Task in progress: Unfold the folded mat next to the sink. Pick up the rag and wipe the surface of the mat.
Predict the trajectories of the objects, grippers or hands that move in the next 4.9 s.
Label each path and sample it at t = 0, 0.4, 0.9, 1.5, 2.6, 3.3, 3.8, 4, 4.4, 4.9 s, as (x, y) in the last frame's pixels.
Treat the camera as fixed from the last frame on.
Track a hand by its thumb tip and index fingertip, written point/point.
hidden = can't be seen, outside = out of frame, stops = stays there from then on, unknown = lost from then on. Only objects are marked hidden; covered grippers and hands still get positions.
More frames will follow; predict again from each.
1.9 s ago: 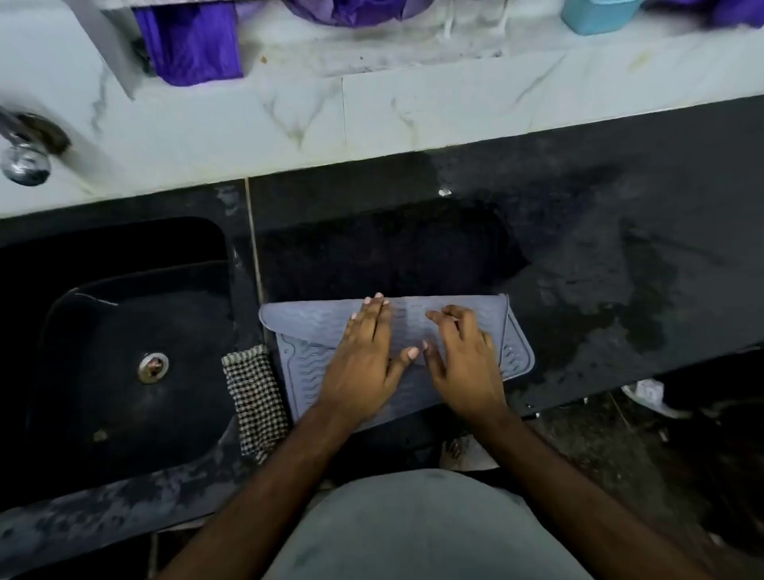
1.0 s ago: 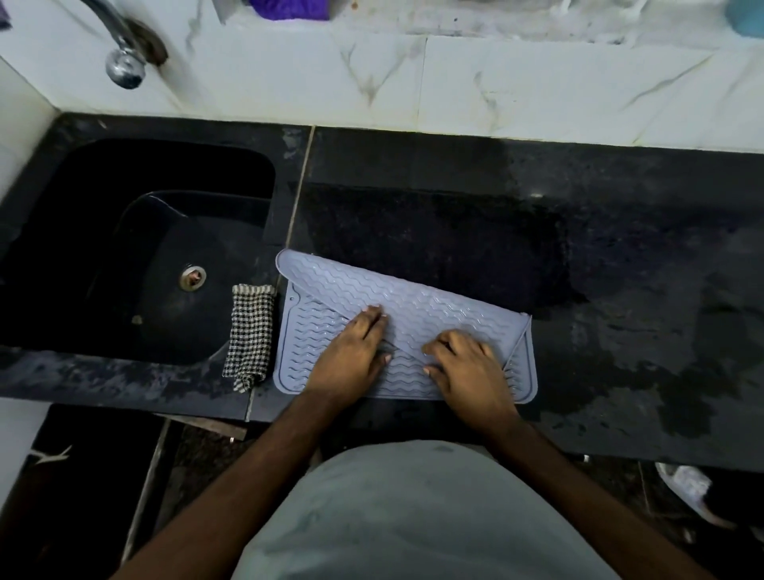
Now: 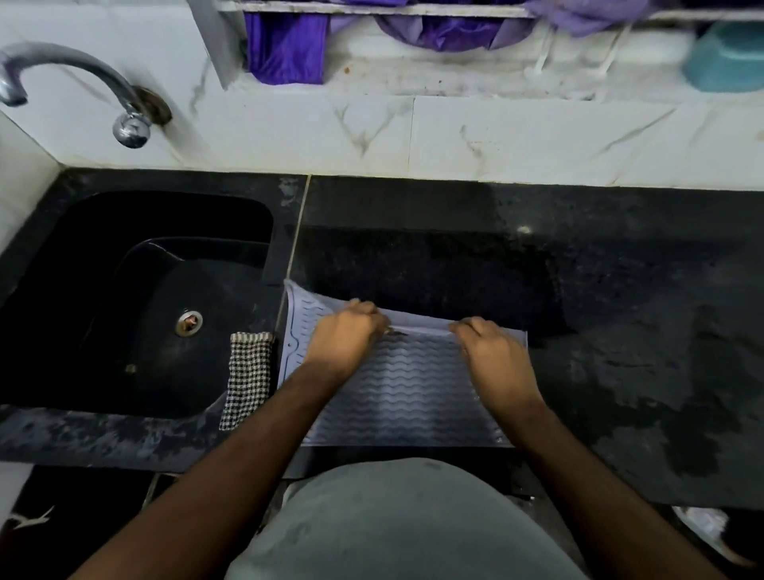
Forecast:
gray-blue ribbed silicone mat: (412, 377) (412, 366) (406, 353) stops
black-and-white checkered rag: (247, 379) (247, 379) (247, 379) hidden (279, 375) (335, 321) (317, 322) (313, 319) (322, 305) (320, 304)
left hand: (380, 328)/(385, 325) (384, 290)/(397, 274) (370, 307)/(371, 297) (261, 351)/(265, 335) (270, 346)/(267, 341) (287, 298)/(301, 309) (282, 278)/(297, 285) (289, 275)/(299, 296) (292, 270)/(285, 260) (294, 295)/(306, 301)
right hand: (467, 354)/(456, 330) (467, 315)/(461, 293) (432, 332)/(418, 309) (329, 345)/(312, 325) (264, 319)/(281, 344) (336, 278)/(336, 290) (310, 275)/(315, 292) (298, 265)/(309, 290) (317, 292)/(334, 281) (311, 302)/(309, 274)

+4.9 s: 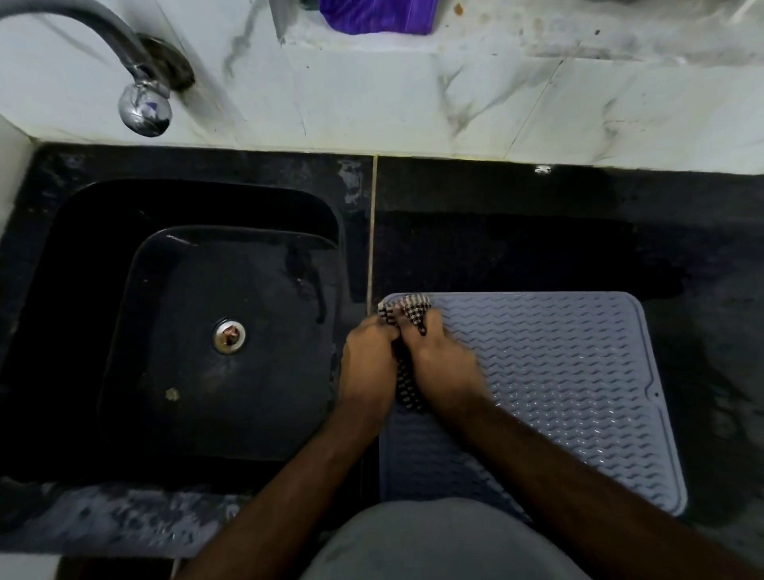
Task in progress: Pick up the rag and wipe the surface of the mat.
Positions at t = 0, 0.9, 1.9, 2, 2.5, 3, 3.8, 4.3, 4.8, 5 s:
black-and-white checkered rag: (407, 335) (412, 313) (501, 311) (508, 312) (569, 330) (638, 336) (639, 397) (651, 328) (577, 323) (561, 318)
left hand: (386, 335)/(400, 342) (402, 354)/(392, 308) (512, 367)/(490, 313) (516, 367)/(485, 316) (566, 364)/(521, 311) (571, 365)/(518, 310) (570, 371)/(515, 312) (578, 401)/(543, 316) (568, 415)/(540, 315) (558, 409)/(534, 316)
right hand: (408, 345)/(400, 306) (402, 320)/(398, 300) (505, 327)/(499, 314) (509, 328)/(496, 312) (581, 334)/(563, 302) (655, 338)/(633, 310) (642, 354)/(630, 333) (636, 341)/(659, 318) (572, 324)/(577, 305) (550, 324)/(559, 308)

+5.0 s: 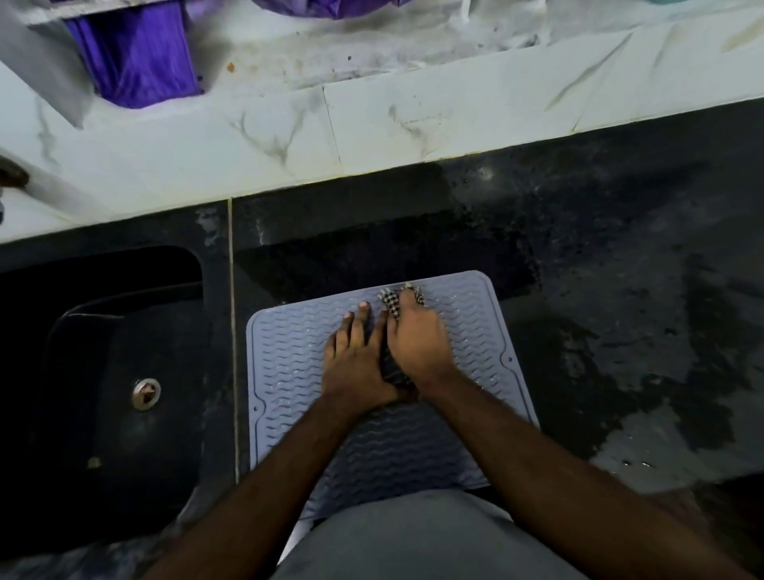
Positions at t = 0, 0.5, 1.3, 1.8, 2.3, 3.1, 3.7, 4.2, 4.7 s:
black-and-white checkered rag: (398, 303) (391, 302) (355, 313) (306, 332) (277, 358) (289, 365) (304, 353) (371, 344) (385, 338)
left hand: (416, 386)/(381, 306) (350, 400)/(297, 325) (308, 394)/(262, 324) (287, 401)/(251, 331) (247, 392)/(234, 320) (246, 378)/(255, 334) (300, 397)/(269, 350) (316, 377)/(272, 347) (405, 407)/(363, 328)
right hand: (392, 310)/(403, 294) (386, 311)/(401, 297) (338, 325)/(338, 305) (286, 351)/(287, 329) (269, 341)/(277, 333) (294, 400)/(274, 388) (312, 388)/(277, 362) (385, 361)/(356, 354) (390, 365)/(371, 340)

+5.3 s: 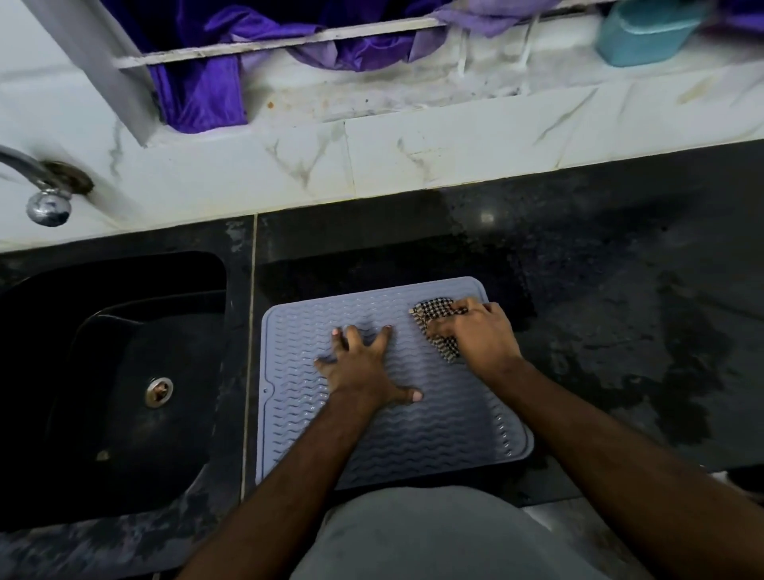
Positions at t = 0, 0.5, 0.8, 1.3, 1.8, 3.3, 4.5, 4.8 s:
black-and-white checkered rag: (438, 323) (478, 320) (472, 334) (448, 338) (436, 337) (365, 352) (295, 364) (277, 379)
left hand: (421, 396)/(387, 324) (424, 395)/(387, 323) (427, 396)/(388, 323) (418, 399)/(389, 324) (405, 403)/(376, 328) (341, 413)/(316, 340) (286, 416)/(250, 336) (290, 422)/(251, 336)
right hand: (447, 337)/(426, 330) (483, 341)/(468, 327) (469, 351)/(471, 347) (417, 342)/(425, 344) (411, 350)/(414, 347) (339, 367)/(344, 362) (270, 404)/(263, 370) (279, 402)/(266, 390)

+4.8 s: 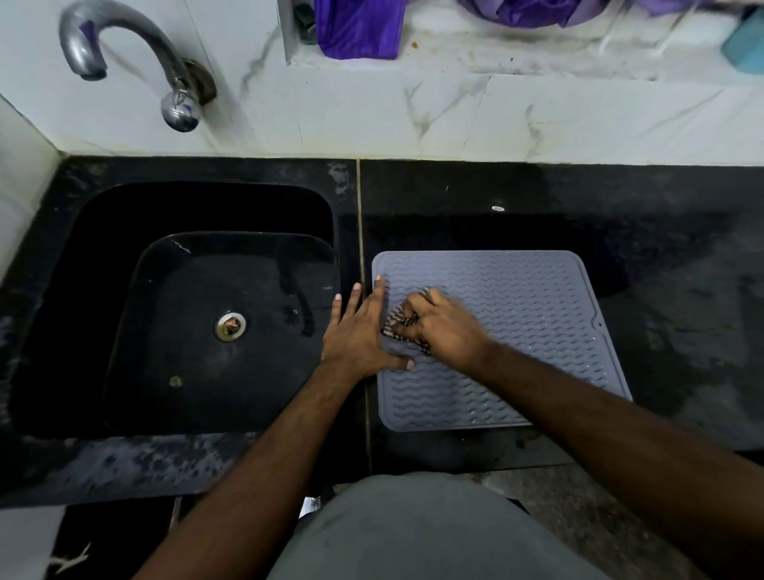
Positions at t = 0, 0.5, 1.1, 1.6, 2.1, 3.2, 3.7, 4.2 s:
black-and-white checkered rag: (406, 321) (451, 323) (466, 312) (493, 310) (518, 310) (422, 296) (489, 298) (531, 303)
left hand: (418, 362)/(377, 276) (420, 359)/(380, 275) (464, 360)/(436, 277) (456, 364)/(443, 278) (465, 362)/(457, 281) (452, 358)/(391, 269) (444, 355)/(408, 273) (440, 357)/(412, 280)
right hand: (410, 342)/(391, 330) (452, 336)/(435, 324) (454, 357)/(439, 317) (488, 336)/(470, 317) (512, 338)/(495, 311) (426, 347)/(411, 344) (490, 324)/(466, 327) (538, 328)/(512, 327)

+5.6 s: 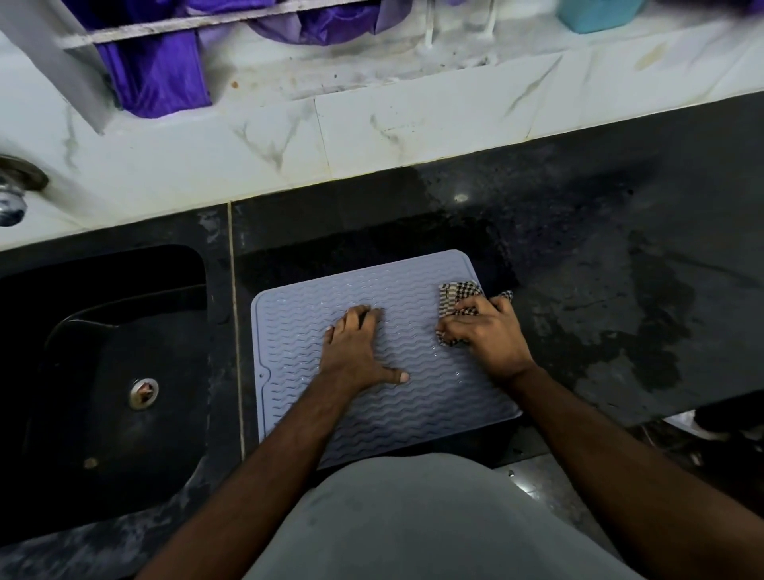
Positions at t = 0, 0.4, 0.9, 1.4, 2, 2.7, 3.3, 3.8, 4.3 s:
black-and-white checkered rag: (461, 305) (491, 304) (455, 363) (481, 312) (445, 331) (417, 329) (383, 344) (372, 349) (353, 373)
left hand: (409, 377)/(378, 306) (408, 377)/(379, 308) (411, 376)/(380, 308) (411, 374)/(380, 306) (410, 378)/(378, 307) (401, 395)/(375, 320) (394, 398)/(369, 323) (370, 420)/(331, 339) (341, 431)/(299, 345)
right hand: (452, 339)/(445, 336) (481, 333)/(470, 330) (461, 351)/(459, 339) (501, 308)/(498, 290) (445, 333)/(451, 327) (420, 329)/(426, 333) (394, 337)/(396, 335) (378, 339)/(383, 343) (362, 346)/(356, 346)

